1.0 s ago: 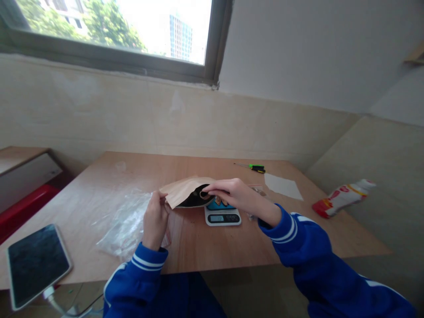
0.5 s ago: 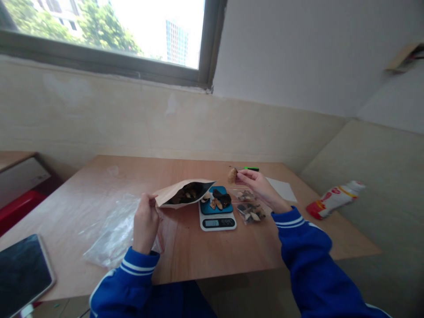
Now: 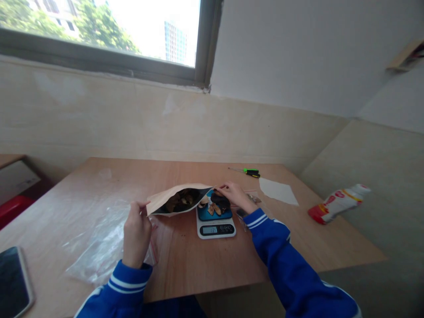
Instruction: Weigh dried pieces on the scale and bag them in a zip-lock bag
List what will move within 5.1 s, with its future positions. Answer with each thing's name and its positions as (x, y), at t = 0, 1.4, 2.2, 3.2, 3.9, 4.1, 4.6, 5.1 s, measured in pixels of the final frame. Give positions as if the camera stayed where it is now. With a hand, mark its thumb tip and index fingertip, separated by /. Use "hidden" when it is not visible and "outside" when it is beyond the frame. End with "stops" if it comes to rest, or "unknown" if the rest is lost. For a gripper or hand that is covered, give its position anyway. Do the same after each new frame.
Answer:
brown paper pouch with red label: (178, 200) (160, 178) (166, 178) stops
clear zip-lock bag: hidden hidden hidden (134, 240) (187, 242) (184, 222) (185, 211) (188, 213)
tan dried piece: hidden (218, 181) (221, 196) (221, 196) (221, 196) (221, 196) hidden hidden
left hand: (145, 212)/(148, 207) (140, 187)/(141, 189) (130, 222)/(129, 212) (148, 242)/(146, 248) (170, 253)/(171, 256) (171, 227)/(168, 234) (174, 213)/(172, 220) (181, 213)/(180, 218)
right hand: (218, 188)/(220, 191) (217, 186)/(214, 182) (225, 191)/(222, 190) (234, 296)/(221, 294) (210, 245)/(211, 266) (226, 216)/(219, 211) (211, 209)/(209, 199) (219, 198)/(215, 198)

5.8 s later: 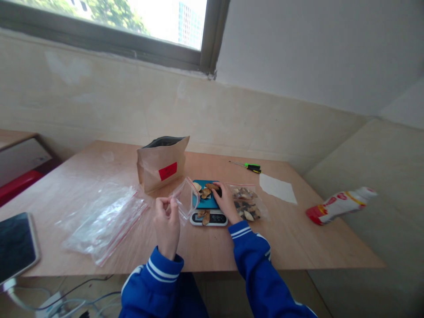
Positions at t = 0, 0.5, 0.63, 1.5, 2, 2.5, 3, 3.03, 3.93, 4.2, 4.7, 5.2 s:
clear zip-lock bag: (183, 200) (183, 201) (185, 204) (186, 204) (178, 208) (181, 213) (168, 207) (168, 207) (172, 217) (171, 215) (173, 226) (172, 246)
bunch of dark dried pieces: (216, 190) (218, 188) (220, 185) (190, 199) (175, 220) (175, 226) (161, 218) (160, 218) (161, 231) (161, 230) (163, 246) (170, 266)
pale dried slice: (197, 186) (197, 186) (197, 186) (197, 186) (197, 186) (197, 186) (197, 186) (198, 187) (173, 218) (172, 216) (176, 224) (177, 241)
tan dried piece: (212, 186) (213, 184) (210, 178) (193, 198) (181, 214) hidden hidden hidden hidden hidden hidden hidden
brown dried slices: (205, 216) (205, 216) (205, 216) (205, 216) (206, 220) (188, 208) (166, 212) (165, 212) hidden hidden hidden hidden
round brown dried piece: (205, 193) (205, 193) (205, 193) (205, 193) (205, 193) hidden hidden hidden (205, 196) (208, 195) (166, 223) (167, 241)
left hand: (174, 199)/(173, 204) (175, 201)/(173, 207) (177, 202)/(176, 208) (176, 205)/(176, 209) (165, 206)/(165, 211) (166, 211)/(168, 213) (152, 207)/(154, 210) (152, 207)/(154, 210) (153, 212)/(155, 216) (149, 212)/(151, 216) (148, 218)/(153, 220) (148, 221)/(163, 225)
right hand: (214, 189)/(213, 184) (214, 185)/(214, 183) (212, 183)/(211, 179) (195, 180)/(192, 174) (206, 229)/(199, 220) (203, 197)/(198, 190) (198, 192)/(195, 183) (200, 191)/(196, 183) (201, 197)/(202, 187) (205, 197)/(206, 188) (205, 200)/(200, 189) (199, 216)/(201, 223)

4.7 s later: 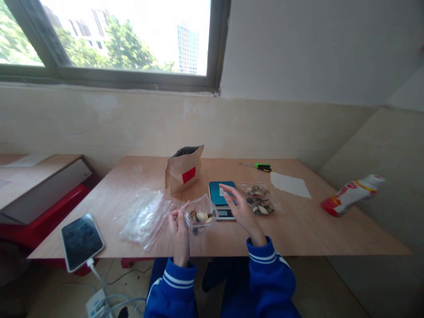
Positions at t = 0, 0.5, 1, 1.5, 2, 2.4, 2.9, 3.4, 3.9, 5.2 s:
clear zip-lock bag: (200, 216) (202, 230) (213, 221) (214, 225) (214, 230) (212, 231) (210, 229) (211, 231) (214, 231) (210, 232)
bunch of dark dried pieces: (197, 227) (205, 237) (213, 229) (212, 231) (210, 236) (207, 237) (207, 234) (207, 235) (212, 237) (207, 237)
pale dried slice: (201, 216) (204, 228) (215, 217) (219, 217) (219, 220) (217, 222) (214, 221) (216, 221) (221, 224) (216, 227)
round brown dried piece: (193, 215) (197, 227) hidden hidden hidden hidden hidden hidden hidden hidden
left hand: (181, 210)/(184, 213) (183, 210)/(193, 215) (198, 211)/(199, 215) (188, 210)/(190, 212) (188, 209)/(190, 214) (186, 210)/(187, 216) (192, 213)/(195, 217) (193, 213)/(193, 216) (197, 216)/(199, 212) (201, 221)/(201, 222)
right hand: (224, 194)/(218, 186) (220, 206)/(222, 213) (235, 207)/(231, 213) (244, 208)/(237, 209) (242, 211)/(237, 215) (236, 212)/(231, 216) (230, 210)/(228, 214) (233, 210)/(230, 213) (231, 212)/(231, 212) (228, 218)/(226, 213)

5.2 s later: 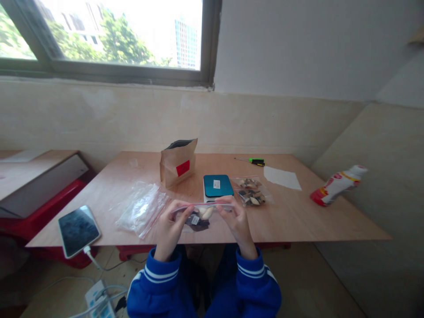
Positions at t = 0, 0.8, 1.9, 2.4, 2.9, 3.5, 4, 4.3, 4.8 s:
clear zip-lock bag: (201, 218) (204, 220) (202, 220) (203, 221) (202, 223) (199, 219) (195, 219) (192, 218) (190, 220)
bunch of dark dried pieces: (198, 223) (201, 222) (201, 224) (201, 224) (202, 227) (198, 222) (193, 221) (189, 220) (187, 223)
pale dried slice: (207, 214) (213, 214) hidden hidden hidden hidden hidden (200, 216) (199, 216)
left hand: (192, 208)/(192, 210) (197, 210)/(197, 210) (199, 211)/(199, 210) (196, 209)/(196, 208) (199, 210)/(198, 211) (190, 206)/(189, 208) (187, 206)/(188, 208) (182, 204)/(182, 206) (169, 200)/(174, 209)
right hand: (218, 205)/(217, 201) (219, 203)/(216, 210) (206, 207)/(205, 211) (209, 207)/(208, 210) (207, 206)/(205, 213) (208, 207)/(202, 213) (206, 206)/(202, 213) (207, 207)/(200, 208) (212, 208)/(205, 212)

